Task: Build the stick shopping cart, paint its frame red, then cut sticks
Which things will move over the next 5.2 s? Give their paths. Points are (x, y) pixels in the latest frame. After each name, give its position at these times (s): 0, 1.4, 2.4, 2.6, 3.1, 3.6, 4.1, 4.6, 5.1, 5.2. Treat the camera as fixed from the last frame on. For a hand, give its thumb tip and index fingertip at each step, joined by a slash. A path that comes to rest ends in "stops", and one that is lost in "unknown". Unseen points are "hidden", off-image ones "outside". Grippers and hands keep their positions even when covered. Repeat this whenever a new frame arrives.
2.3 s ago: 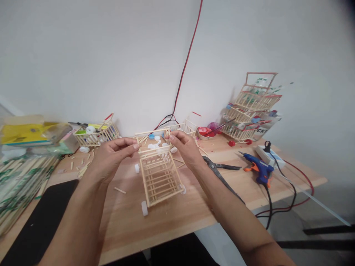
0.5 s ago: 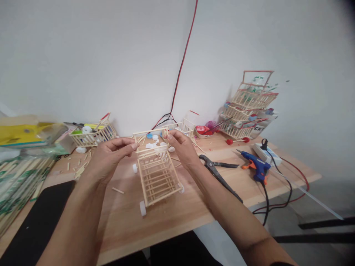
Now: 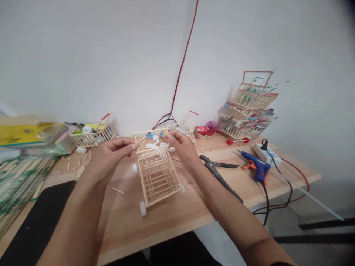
right hand: (167, 135)/(165, 139) (185, 124)/(189, 136) (183, 132)/(183, 123) (182, 132)/(181, 127) (184, 128)/(187, 135) (179, 134)/(180, 134) (181, 138)/(180, 135) (180, 132)/(177, 133) (181, 132)/(178, 130) (181, 133)/(179, 130)

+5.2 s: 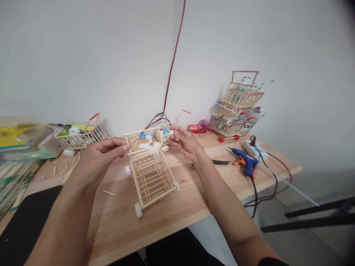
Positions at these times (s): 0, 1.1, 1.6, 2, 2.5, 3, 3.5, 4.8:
left hand: (131, 147)/(127, 145) (131, 146)/(127, 145) (131, 147)/(127, 146) (132, 147)/(128, 146) (131, 145)/(128, 145) (124, 140)/(126, 145) (130, 146)/(127, 148) (130, 147)/(126, 150)
right hand: (172, 132)/(171, 129) (173, 130)/(169, 128) (173, 128)/(168, 140) (166, 132)/(160, 132) (162, 134)/(158, 136) (159, 135)/(159, 139) (157, 136)/(159, 140) (147, 152)/(140, 148)

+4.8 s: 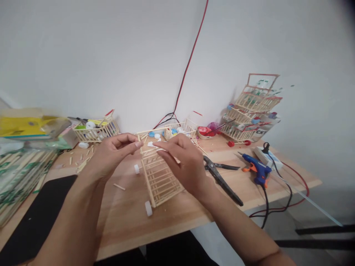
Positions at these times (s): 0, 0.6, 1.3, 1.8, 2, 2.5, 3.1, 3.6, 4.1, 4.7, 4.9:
right hand: (161, 149)/(154, 145) (150, 151)/(148, 154) (150, 151)/(150, 154) (150, 150)/(150, 155) (150, 150)/(149, 155) (151, 150)/(149, 154) (188, 125)/(180, 115) (177, 130)/(164, 123) (177, 134)/(176, 139) (172, 136)/(174, 140) (173, 134)/(175, 140)

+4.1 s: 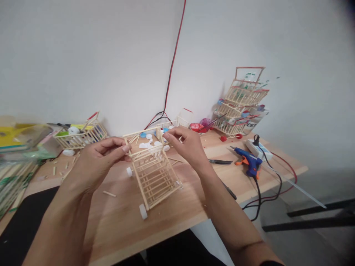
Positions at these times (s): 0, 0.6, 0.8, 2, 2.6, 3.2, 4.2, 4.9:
left hand: (132, 147)/(129, 147) (132, 147)/(129, 148) (132, 147)/(130, 148) (125, 141)/(126, 140) (121, 161)/(117, 157) (122, 175)/(123, 169) (91, 194)/(85, 189) (128, 138)/(134, 124)
right hand: (165, 135)/(165, 139) (160, 137)/(163, 140) (162, 135)/(164, 141) (163, 149)/(161, 154) (164, 150)/(162, 154) stops

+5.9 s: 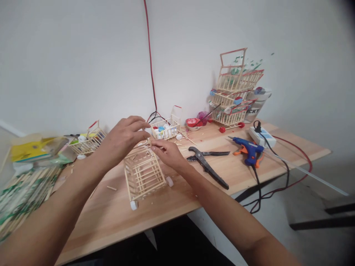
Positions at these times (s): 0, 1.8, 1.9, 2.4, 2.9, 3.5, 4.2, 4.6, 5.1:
left hand: (147, 137)/(151, 139) (81, 142)/(86, 135) (87, 147)/(94, 142) (105, 146)/(110, 143) (112, 147)/(117, 148) (120, 162)/(120, 158) (123, 160)/(123, 160) (112, 157)/(116, 152) (114, 148)/(117, 146)
right hand: (151, 147)/(145, 146) (157, 138)/(151, 136) (155, 136)/(149, 135) (145, 135)/(143, 137) (142, 135)/(143, 139) (143, 135)/(145, 140) stops

